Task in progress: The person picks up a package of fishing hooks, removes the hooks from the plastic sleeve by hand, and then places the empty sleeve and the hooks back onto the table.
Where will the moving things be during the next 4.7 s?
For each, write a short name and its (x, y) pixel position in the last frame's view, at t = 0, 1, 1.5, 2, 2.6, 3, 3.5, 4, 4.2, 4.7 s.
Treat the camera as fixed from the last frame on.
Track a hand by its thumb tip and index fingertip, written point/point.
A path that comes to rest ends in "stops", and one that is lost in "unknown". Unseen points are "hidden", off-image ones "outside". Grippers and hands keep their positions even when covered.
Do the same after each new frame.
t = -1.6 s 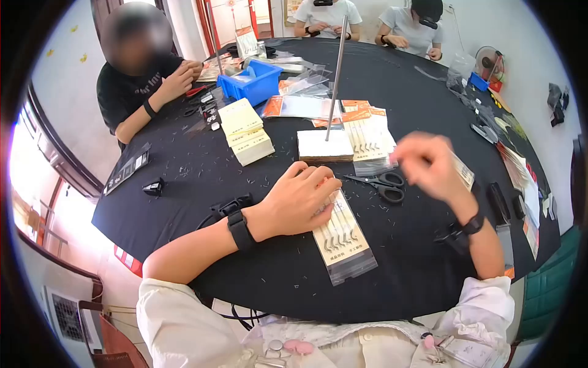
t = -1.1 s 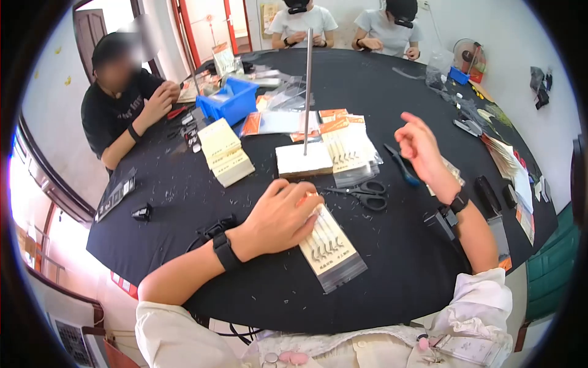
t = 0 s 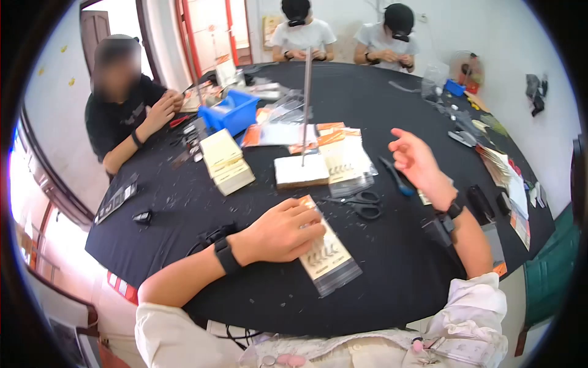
right hand: (396, 142)/(392, 131) (357, 210)/(364, 203) (367, 211)/(371, 198) (371, 211)/(375, 202) stops

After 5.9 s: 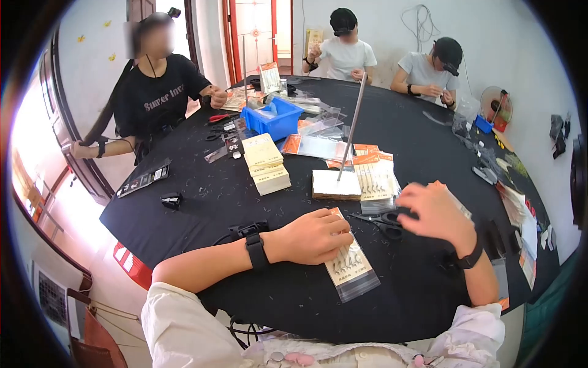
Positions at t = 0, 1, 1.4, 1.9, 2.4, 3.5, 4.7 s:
right hand: (403, 218)/(404, 208) (394, 232)/(389, 219) (391, 232)/(386, 223) (391, 231)/(388, 223) (392, 231)/(394, 225) stops

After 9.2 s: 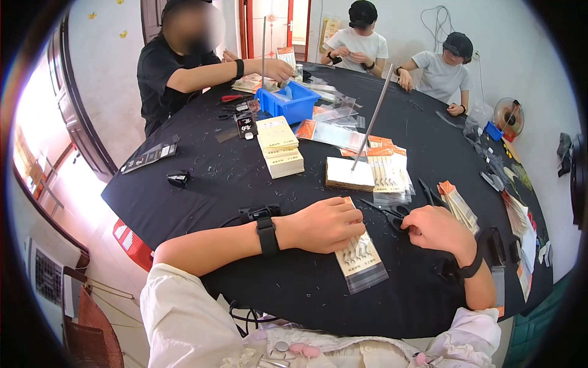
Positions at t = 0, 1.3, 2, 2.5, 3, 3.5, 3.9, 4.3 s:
left hand: (349, 238)/(357, 234) (346, 236)/(360, 232) (346, 228)/(352, 224) (345, 226)/(351, 221) (347, 230)/(354, 222) stops
right hand: (415, 234)/(409, 229) (409, 232)/(409, 229) (400, 239)/(402, 237) (372, 274)/(370, 270) (373, 279)/(379, 277) (392, 254)/(398, 249) (383, 280)/(378, 277) (407, 269)/(398, 265)

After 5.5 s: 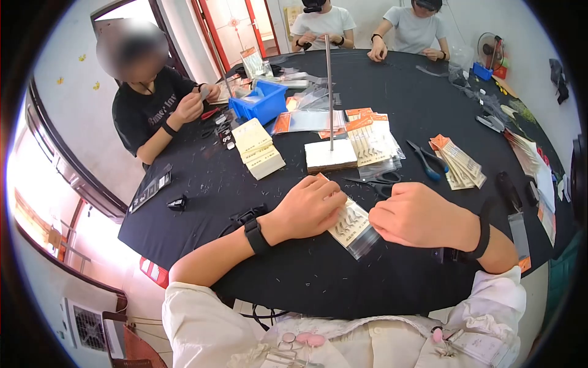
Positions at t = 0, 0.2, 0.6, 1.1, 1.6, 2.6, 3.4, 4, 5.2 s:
right hand: (383, 227)/(387, 223) (400, 197)/(407, 194) (489, 109)/(501, 114) (526, 91)/(534, 88) (488, 81)/(493, 80) (480, 131)/(474, 83) (476, 145)/(464, 109) (476, 147)/(462, 99) (399, 223)/(389, 203)

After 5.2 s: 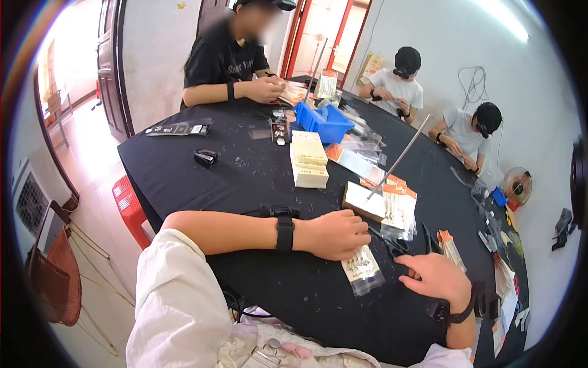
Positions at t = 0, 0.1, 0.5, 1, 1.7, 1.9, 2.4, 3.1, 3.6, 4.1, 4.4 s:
right hand: (402, 280)/(400, 261) (404, 278)/(403, 266) (405, 275)/(399, 270) (407, 272)/(399, 269) (460, 337)/(450, 332) outside outside (388, 319)/(380, 310) (362, 293)/(363, 289) (359, 297)/(367, 290) (377, 299)/(385, 293)

